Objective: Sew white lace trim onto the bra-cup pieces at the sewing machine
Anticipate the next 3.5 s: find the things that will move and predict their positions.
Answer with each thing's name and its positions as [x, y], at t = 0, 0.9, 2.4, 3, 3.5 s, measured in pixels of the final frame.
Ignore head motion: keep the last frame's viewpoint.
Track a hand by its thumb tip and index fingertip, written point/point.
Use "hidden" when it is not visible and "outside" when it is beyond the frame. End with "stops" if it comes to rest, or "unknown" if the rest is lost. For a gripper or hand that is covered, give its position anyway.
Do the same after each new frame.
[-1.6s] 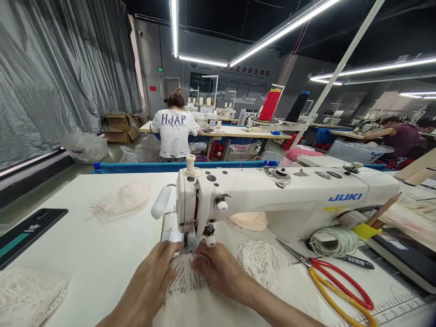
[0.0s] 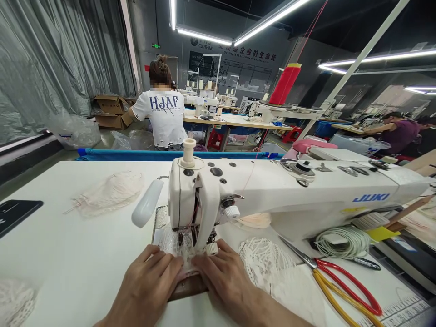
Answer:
white lace bra-cup piece: [185, 262] [183, 260] [168, 235] [159, 236] [134, 313]
left hand: [178, 261]/[184, 268] [181, 279]/[189, 273] [169, 261]/[182, 258] [155, 257]/[168, 261] outside/[175, 316]
right hand: [202, 265]/[193, 268] [198, 279]/[194, 283] [186, 286]/[187, 257] [180, 288]/[187, 257] outside

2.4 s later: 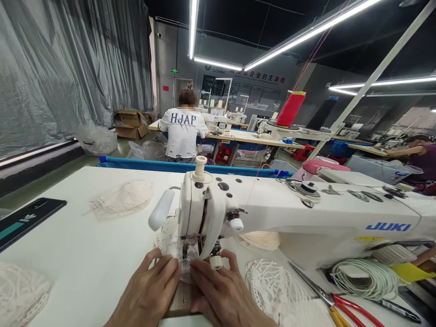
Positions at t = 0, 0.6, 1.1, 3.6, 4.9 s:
white lace bra-cup piece: [173, 245] [165, 245] [138, 318] [151, 250] [139, 246]
left hand: [173, 272]/[184, 271] [160, 265]/[171, 273] outside unknown
right hand: [187, 301]/[190, 271] [182, 302]/[190, 270] outside outside/[184, 276] outside/[171, 306]

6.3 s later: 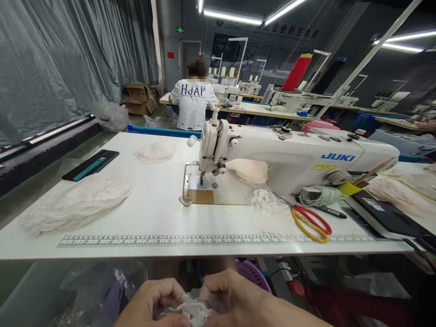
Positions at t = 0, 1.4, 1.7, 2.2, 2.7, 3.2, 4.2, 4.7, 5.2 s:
white lace bra-cup piece: [191, 310] [200, 313] [190, 304] [184, 303] [193, 305] [201, 313] [187, 203] [190, 191] [183, 184]
left hand: [191, 314]/[184, 317] [196, 299]/[196, 310] [194, 285]/[180, 301] [187, 281]/[171, 299] [192, 284]/[175, 301] [207, 307]/[198, 315] [202, 187]/[199, 190] unknown
right hand: outside/[207, 321] [198, 305]/[203, 313] [199, 325]/[202, 310] outside/[199, 305] [209, 321]/[207, 316] outside/[208, 316] [215, 190]/[209, 191] [211, 191]/[205, 192] [204, 197]/[204, 189]

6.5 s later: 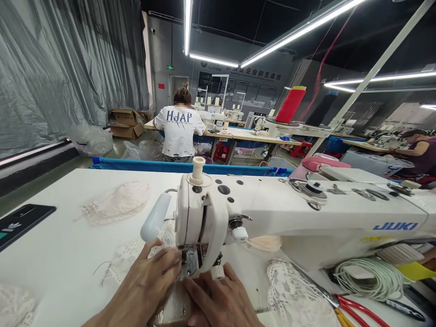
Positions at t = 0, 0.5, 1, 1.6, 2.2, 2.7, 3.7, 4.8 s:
white lace bra-cup piece: [144, 265] outside outside [196, 296] [190, 295] [191, 295] [180, 283] [171, 266]
left hand: [175, 266]/[183, 280] [164, 306]/[173, 314] [170, 316]/[190, 314] [173, 275]/[185, 268] [181, 287]/[191, 283] [180, 288]/[191, 284] [174, 270]/[193, 264] [172, 273]/[182, 267]
right hand: [185, 320]/[187, 276] outside/[194, 294] [188, 322]/[203, 311] [194, 284]/[190, 259] [198, 308]/[201, 317] [190, 324]/[203, 323] outside/[187, 266] outside/[192, 295]

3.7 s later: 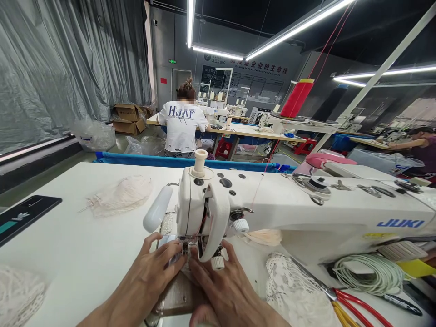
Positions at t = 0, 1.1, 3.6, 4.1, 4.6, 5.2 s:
white lace bra-cup piece: [181, 272] [173, 257] hidden hidden hidden hidden
white lace bra-cup piece: [297, 289] [297, 289] [297, 289] outside hidden hidden
left hand: [176, 260]/[194, 255] [173, 263]/[183, 258] unknown
right hand: outside/[188, 257] [187, 319]/[193, 285] outside unknown

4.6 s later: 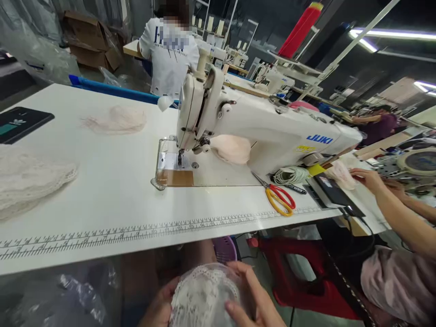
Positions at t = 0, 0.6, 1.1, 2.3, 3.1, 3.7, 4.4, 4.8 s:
white lace bra-cup piece: [206, 298] [185, 307] [175, 318] [159, 316] outside outside outside outside
right hand: [229, 298]/[227, 270] outside [182, 296]/[182, 297] outside/[172, 314] outside/[161, 323] outside outside outside

